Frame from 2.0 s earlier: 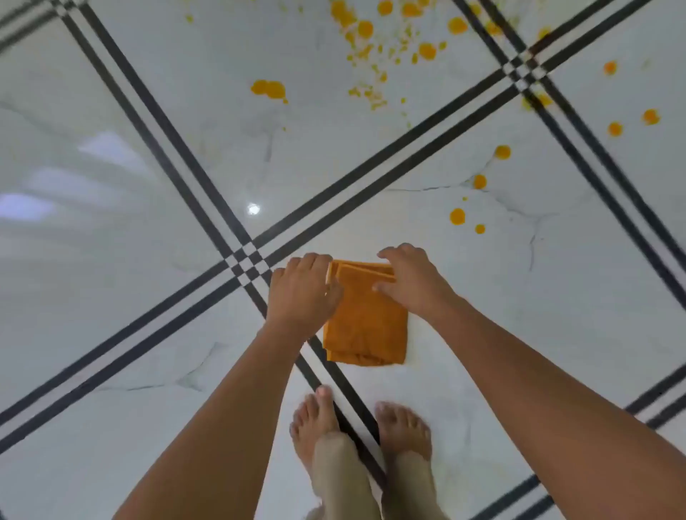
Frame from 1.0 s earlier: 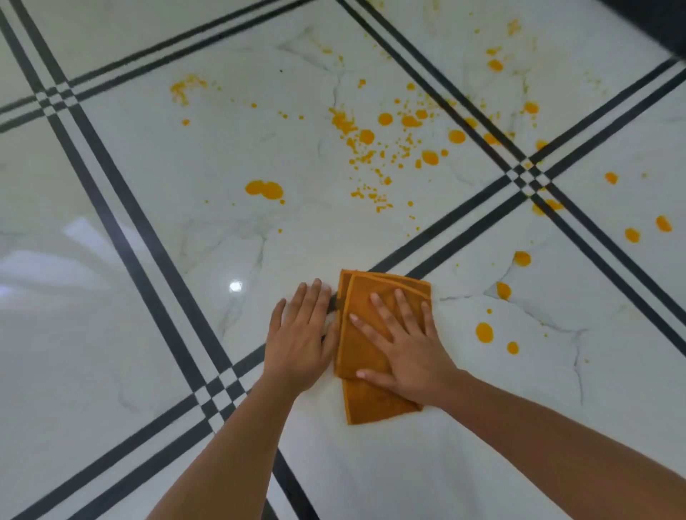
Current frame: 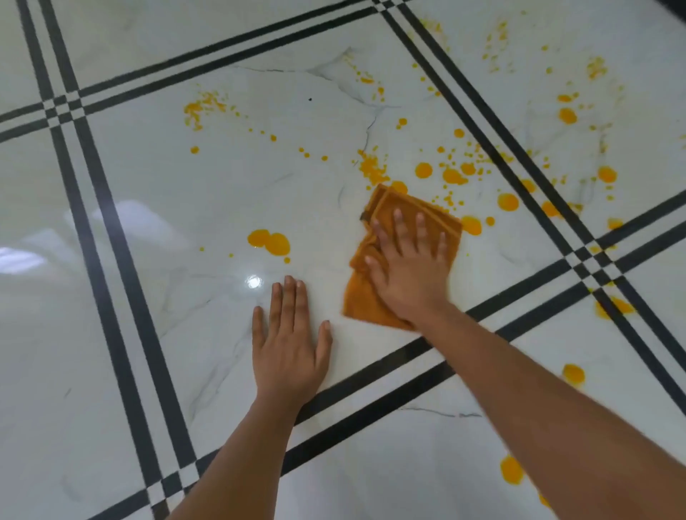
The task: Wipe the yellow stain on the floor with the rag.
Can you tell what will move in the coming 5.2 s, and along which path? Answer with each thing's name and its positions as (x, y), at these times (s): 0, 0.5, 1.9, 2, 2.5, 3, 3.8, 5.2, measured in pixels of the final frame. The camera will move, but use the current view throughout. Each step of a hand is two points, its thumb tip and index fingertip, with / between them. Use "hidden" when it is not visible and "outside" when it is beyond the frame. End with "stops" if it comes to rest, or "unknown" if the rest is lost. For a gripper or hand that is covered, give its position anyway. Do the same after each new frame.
orange rag: (401, 257) (350, 286) (249, 227) (235, 258) (270, 237) (326, 246) (405, 228) (485, 307)
left hand: (322, 320)/(294, 282) (283, 307)/(253, 268) (186, 295)/(160, 256) (183, 292)/(160, 256) (186, 282)/(163, 249) (249, 275)/(227, 238) (353, 214)/(328, 189) (473, 295)/(462, 256)
right hand: (370, 254)/(378, 219) (324, 295)/(312, 260) (216, 236)/(217, 201) (205, 266)/(200, 232) (236, 239)/(245, 201) (292, 248)/(295, 214) (380, 231)/(373, 198) (516, 305)/(523, 284)

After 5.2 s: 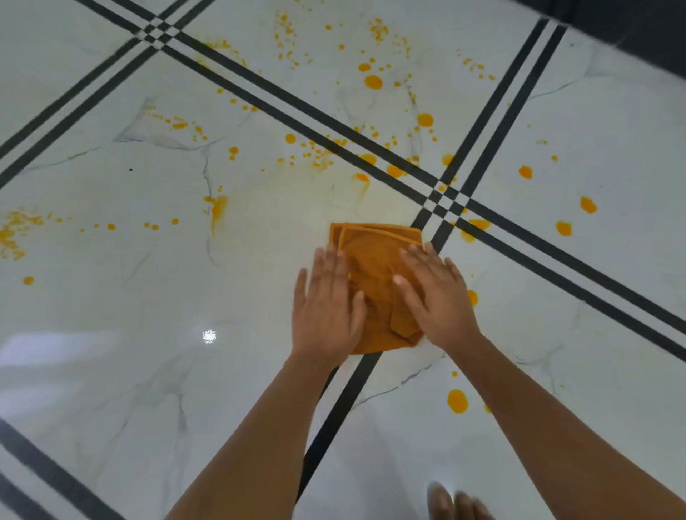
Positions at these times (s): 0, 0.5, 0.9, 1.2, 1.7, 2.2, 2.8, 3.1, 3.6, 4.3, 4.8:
orange rag: (377, 287) (278, 275) (212, 251) (179, 243) (81, 271) (27, 274) (56, 246) (111, 237) (182, 196) (225, 223) (203, 196)
left hand: (360, 285)/(340, 253) (311, 262)/(274, 234) (246, 242)/(218, 207) (210, 236)/(189, 201) (107, 259)/(83, 225) (59, 256)/(25, 222) (84, 239)/(65, 200) (137, 230)/(125, 193) (207, 189)/(196, 156) (253, 219)/(239, 184) (230, 185)/(213, 154)
right hand: (397, 275)/(400, 249) (339, 249)/(339, 235) (284, 248)/(300, 230) (252, 252)/(272, 232) (133, 257)/(162, 233) (90, 248)/(127, 219) (131, 244)/(160, 216) (185, 240)/(218, 220) (255, 216)/(283, 203) (282, 227)/(307, 209) (271, 215)/(295, 202)

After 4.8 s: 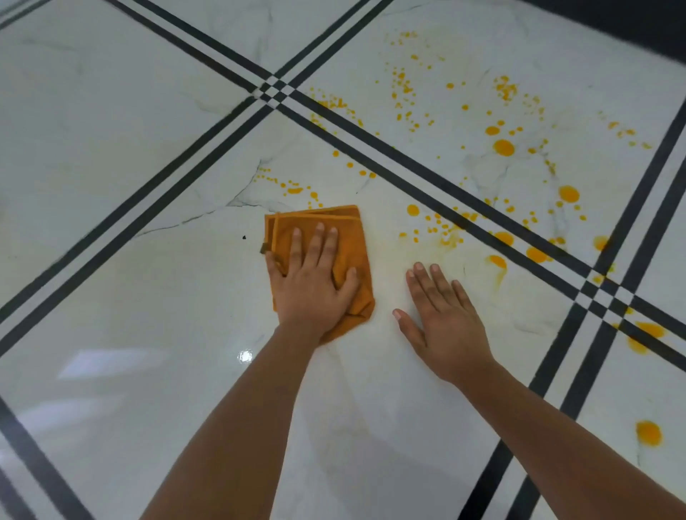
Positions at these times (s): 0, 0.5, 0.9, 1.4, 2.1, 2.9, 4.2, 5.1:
orange rag: (318, 272) (308, 269) (306, 258) (292, 232) (328, 251) (419, 257) (539, 313) (593, 466)
left hand: (352, 265)/(330, 224) (344, 264)/(326, 220) (338, 247)/(318, 206) (324, 229)/(311, 187) (361, 247)/(345, 211) (355, 278)/(342, 247) (477, 345)/(435, 298) (565, 485)/(489, 419)
right hand: (397, 303)/(413, 280) (367, 279)/(391, 245) (350, 247)/(374, 218) (357, 243)/(382, 230) (400, 268)/(417, 259) (388, 249)/(395, 216) (513, 314)/(496, 278) (567, 494)/(538, 427)

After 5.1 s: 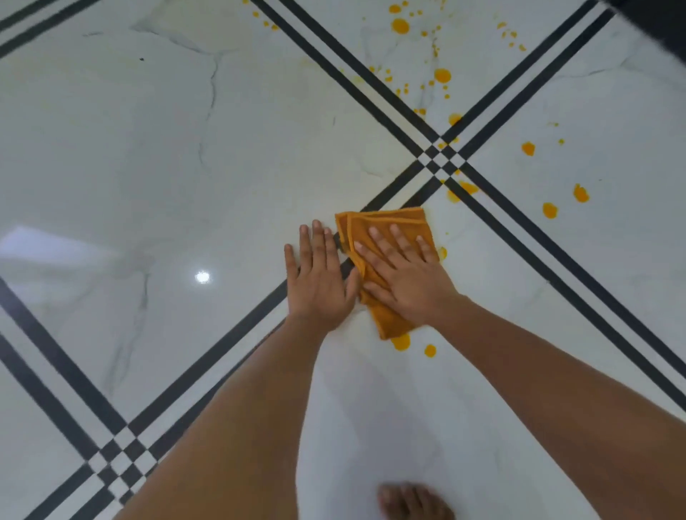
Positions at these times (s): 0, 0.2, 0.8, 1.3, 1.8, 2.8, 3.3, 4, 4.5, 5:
orange rag: (390, 268) (398, 289) (425, 287) (474, 200) (480, 195) (515, 181) (550, 187) (542, 164) (505, 124) (465, 77)
left hand: (355, 263)/(322, 228) (357, 280)/(329, 241) (377, 310)/(350, 270) (400, 260)/(374, 221) (438, 215)/(401, 182) (467, 216)/(441, 173) (516, 203)/(484, 159) (511, 169)/(478, 125) (473, 135)/(443, 101) (422, 114)/(393, 92)
right hand: (364, 281)/(363, 244) (367, 311)/(369, 266) (396, 310)/(389, 264) (443, 215)/(436, 177) (467, 215)/(445, 184) (487, 194)/(483, 159) (524, 198)/(521, 165) (522, 177)/(512, 147) (468, 128)/(482, 91) (437, 78)/(433, 50)

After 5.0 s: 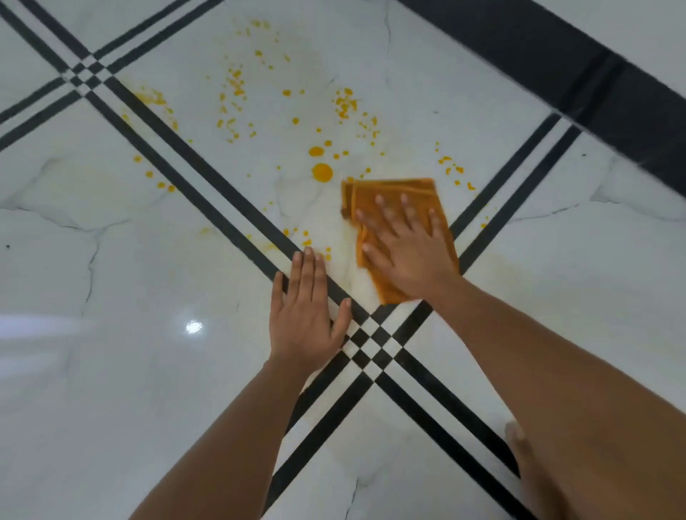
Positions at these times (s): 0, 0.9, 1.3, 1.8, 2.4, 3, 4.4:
orange rag: (400, 238) (327, 248) (285, 246) (287, 263) (246, 230) (246, 235) (213, 191)
left hand: (346, 295)/(316, 257) (284, 305)/(234, 289) (274, 323)/(223, 305) (232, 303)/(178, 291) (225, 300)/(173, 290) (255, 220)/(229, 200) (154, 205)/(129, 184)
right hand: (365, 243)/(361, 205) (310, 283)/(278, 251) (264, 282)/(233, 247) (269, 300)/(236, 270) (222, 267)/(196, 234) (277, 206)/(284, 192) (174, 212)/(164, 183)

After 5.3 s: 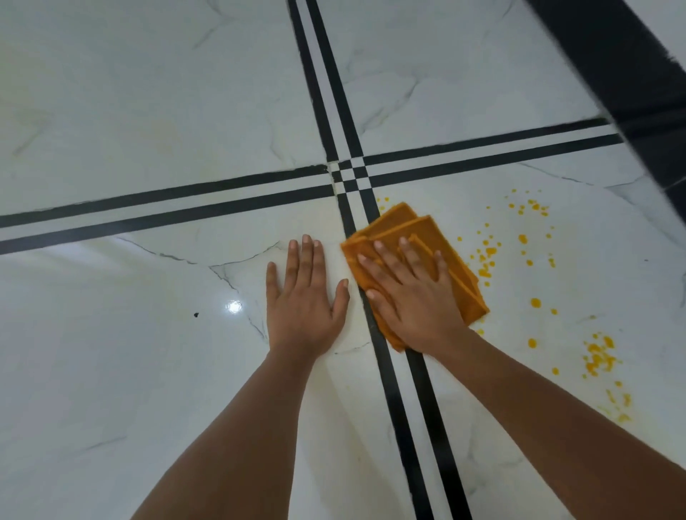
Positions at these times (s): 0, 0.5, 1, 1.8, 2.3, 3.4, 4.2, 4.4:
orange rag: (414, 277) (409, 235) (425, 257) (458, 294) (530, 324) (533, 305) (523, 219) (530, 231)
left hand: (344, 280)/(314, 239) (344, 279)/(314, 238) (344, 281)/(313, 238) (500, 322)/(459, 264) (584, 339)/(547, 286) (569, 325)/(563, 284) (559, 235)/(559, 200) (564, 246)/(570, 213)
right hand: (368, 287)/(364, 250) (362, 239)/(367, 203) (375, 267)/(380, 224) (601, 355)/(593, 319) (633, 366)/(620, 325) (635, 344)/(630, 309) (620, 294)/(598, 265) (606, 290)/(596, 263)

